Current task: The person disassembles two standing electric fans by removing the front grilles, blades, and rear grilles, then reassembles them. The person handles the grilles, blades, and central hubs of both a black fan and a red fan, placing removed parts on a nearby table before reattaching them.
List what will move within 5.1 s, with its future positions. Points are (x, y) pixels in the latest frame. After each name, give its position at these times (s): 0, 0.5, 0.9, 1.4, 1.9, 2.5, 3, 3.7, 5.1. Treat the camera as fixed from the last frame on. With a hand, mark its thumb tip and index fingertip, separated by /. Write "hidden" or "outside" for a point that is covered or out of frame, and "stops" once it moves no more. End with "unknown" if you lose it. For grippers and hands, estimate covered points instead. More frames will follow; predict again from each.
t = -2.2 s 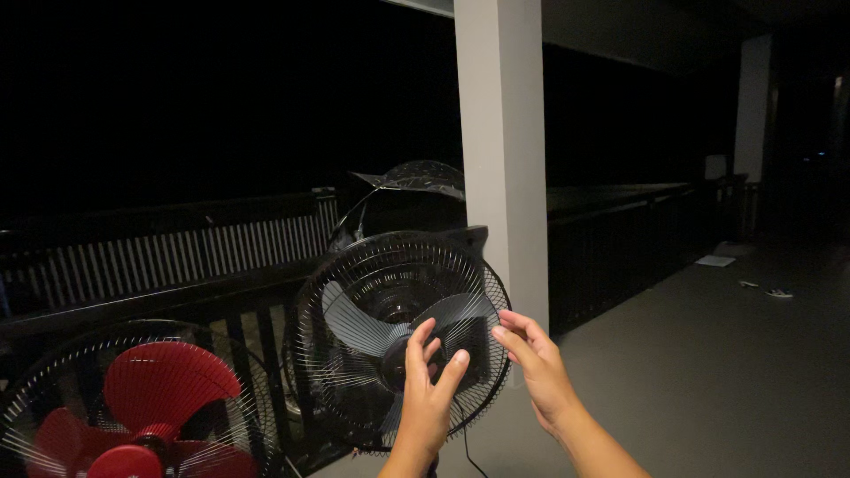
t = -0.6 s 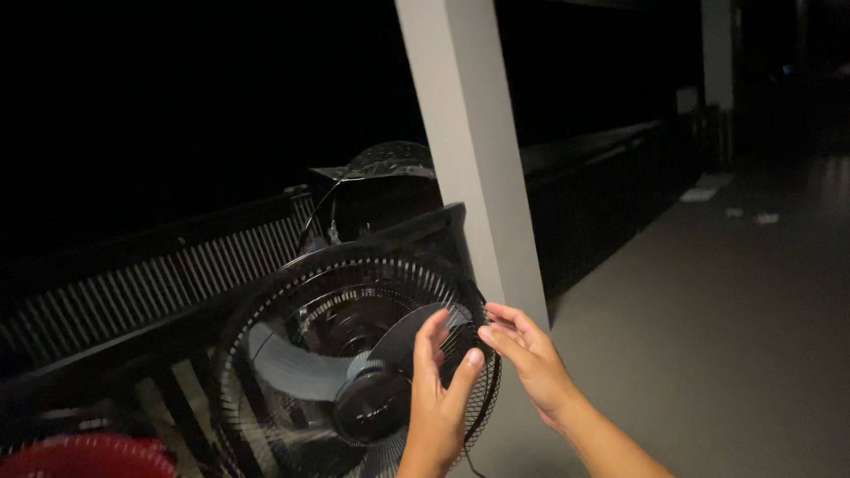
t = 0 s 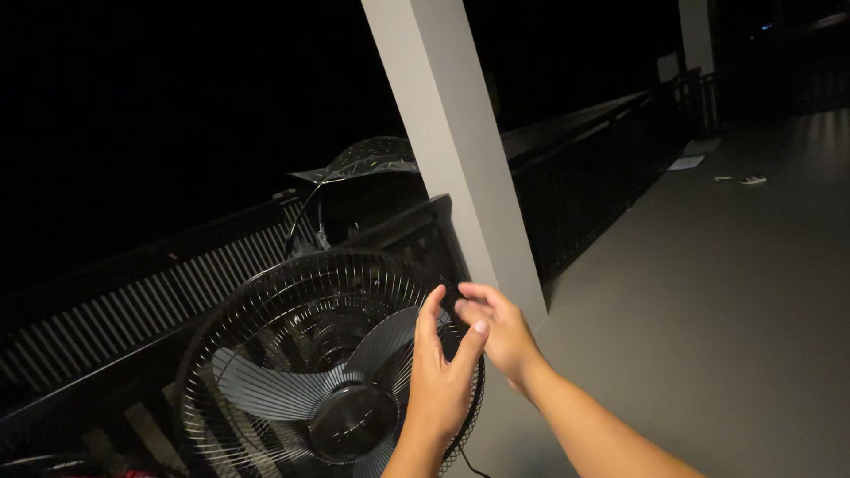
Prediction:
left hand: (483, 324)/(440, 290) (486, 328)/(439, 289) (485, 335)/(444, 302) (489, 354)/(454, 310) (475, 456)/(460, 403) (506, 439)/(482, 399) (508, 439)/(478, 397) (494, 451)/(470, 421) outside
right hand: (463, 304)/(461, 286) (456, 284)/(437, 264) (454, 286)/(454, 276) (470, 280)/(463, 268) (482, 408)/(482, 382) (479, 404)/(478, 376) (477, 389)/(482, 382) (480, 413)/(492, 380) outside

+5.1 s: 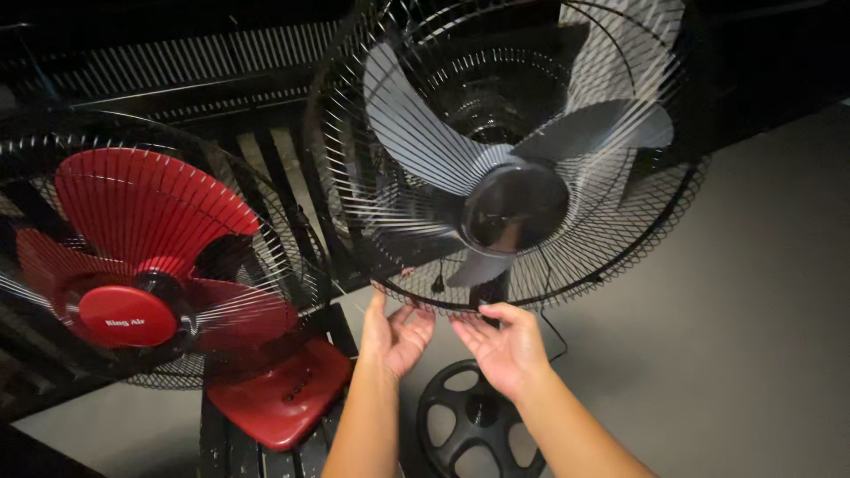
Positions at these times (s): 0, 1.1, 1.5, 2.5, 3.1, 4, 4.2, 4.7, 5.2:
black wire front fan grille: (513, 179) (513, 179) (513, 179) (513, 179) (513, 179) (512, 173) (516, 170) (503, 134) outside
left hand: (378, 282)/(419, 299) (324, 237)/(320, 218) (296, 145)/(314, 158) (289, 150)/(308, 151) (493, 111)/outside (421, 210)/(309, 196) (423, 201)/(308, 193) (310, 141)/(260, 158) outside
right hand: (488, 308)/(477, 304) (446, 291)/(436, 282) (419, 247)/(421, 230) (446, 235)/(451, 219) (507, 122)/outside (650, 162)/(684, 146) (655, 158)/(699, 143) (738, 97)/(737, 127) outside/(628, 22)

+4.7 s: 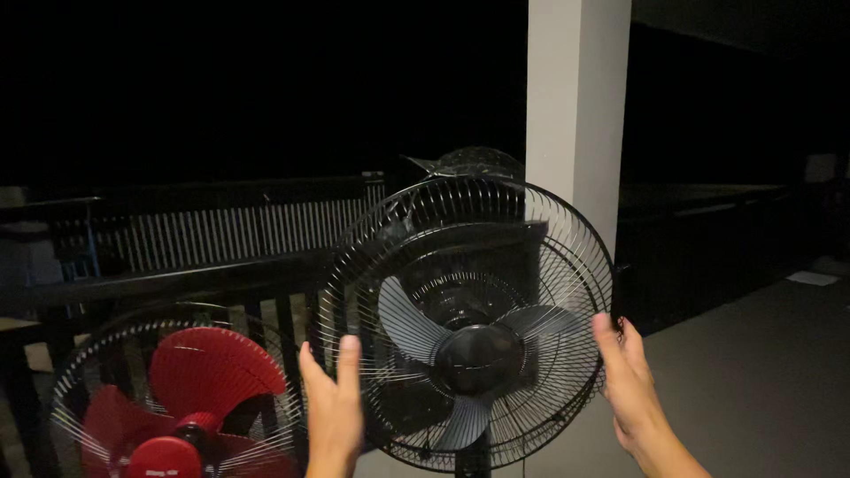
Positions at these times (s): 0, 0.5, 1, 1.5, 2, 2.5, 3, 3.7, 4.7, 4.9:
black wire front fan grille: (470, 335) (352, 281) outside outside outside outside outside hidden hidden hidden
left hand: (346, 341)/(302, 345) (29, 337)/(144, 302) outside unknown
right hand: (604, 317)/(624, 325) (625, 267)/(529, 285) (278, 345)/(243, 366) outside outside outside outside (367, 385)/(400, 357) (454, 383)/(460, 353) (455, 387)/(460, 354)

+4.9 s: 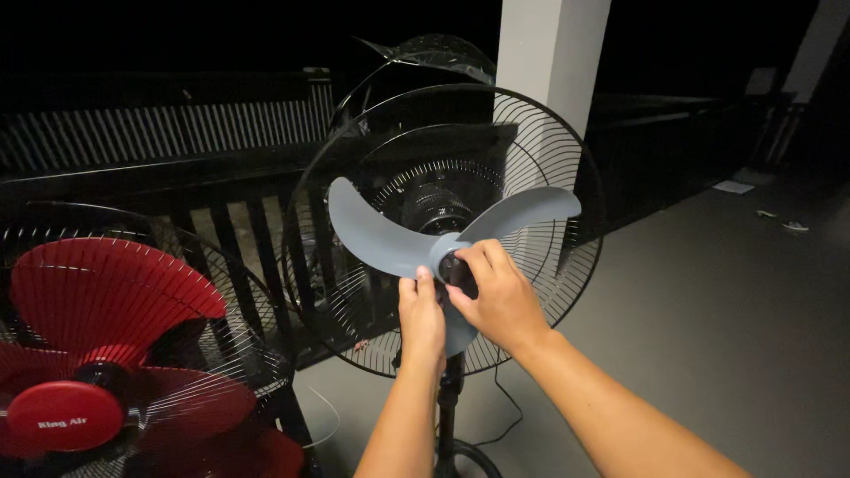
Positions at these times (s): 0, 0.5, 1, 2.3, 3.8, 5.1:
right hand: (453, 293)/(460, 256) (468, 287)/(448, 260) (445, 283)/(477, 267) (456, 303)/(468, 265) (446, 294)/(458, 254) (446, 273)/(474, 288)

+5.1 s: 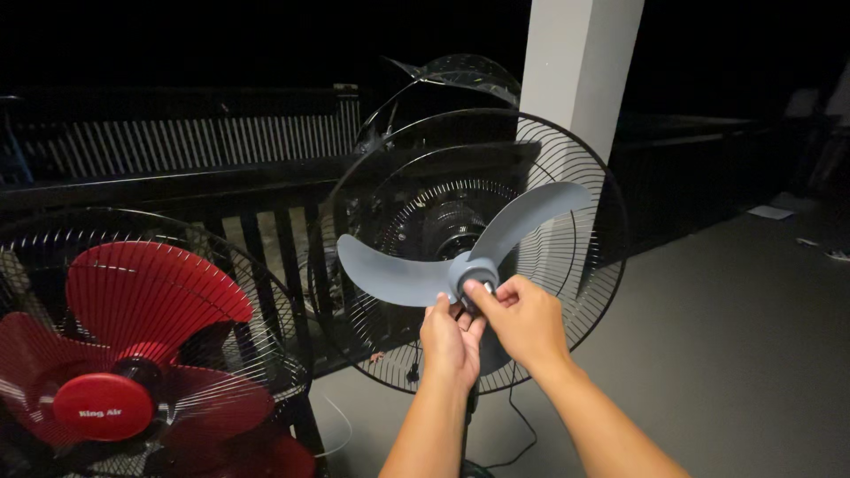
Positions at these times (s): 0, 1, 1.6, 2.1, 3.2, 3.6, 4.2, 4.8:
gray three-blade fan propeller: (473, 278) (474, 274) (477, 278) (484, 289) (477, 299) (470, 303) (296, 364) outside
black blade retaining cap: (483, 293) hidden hidden (531, 331) (500, 319) (477, 314) (302, 369) outside
left hand: (440, 295)/(455, 287) (463, 296)/(456, 285) (487, 298)/(482, 286) (494, 315)/(488, 299) (476, 317)/(484, 317) (482, 326)/(478, 315) (316, 387)/(307, 351) outside
right hand: (470, 290)/(498, 307) (480, 290)/(485, 268) (479, 290)/(490, 283) (500, 301)/(499, 301) (484, 341)/(504, 293) (481, 340)/(500, 304) (321, 404)/(336, 331) unknown

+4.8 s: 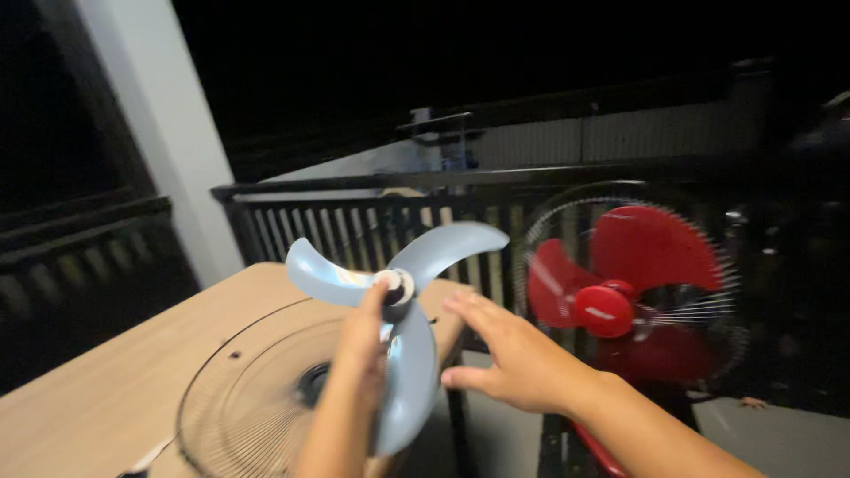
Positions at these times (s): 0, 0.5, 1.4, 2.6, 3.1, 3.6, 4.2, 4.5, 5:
gray three-blade fan propeller: (393, 292) (321, 330) (313, 354) hidden hidden hidden hidden hidden hidden
black blade retaining cap: (394, 305) (323, 324) (314, 342) hidden hidden hidden hidden hidden hidden
left hand: (382, 280)/(401, 285) (318, 314)/(319, 332) (338, 313)/(368, 303) outside outside outside outside outside outside
right hand: (451, 384)/(449, 303) (441, 460)/(426, 399) (428, 307)/(425, 309) outside outside outside outside outside outside

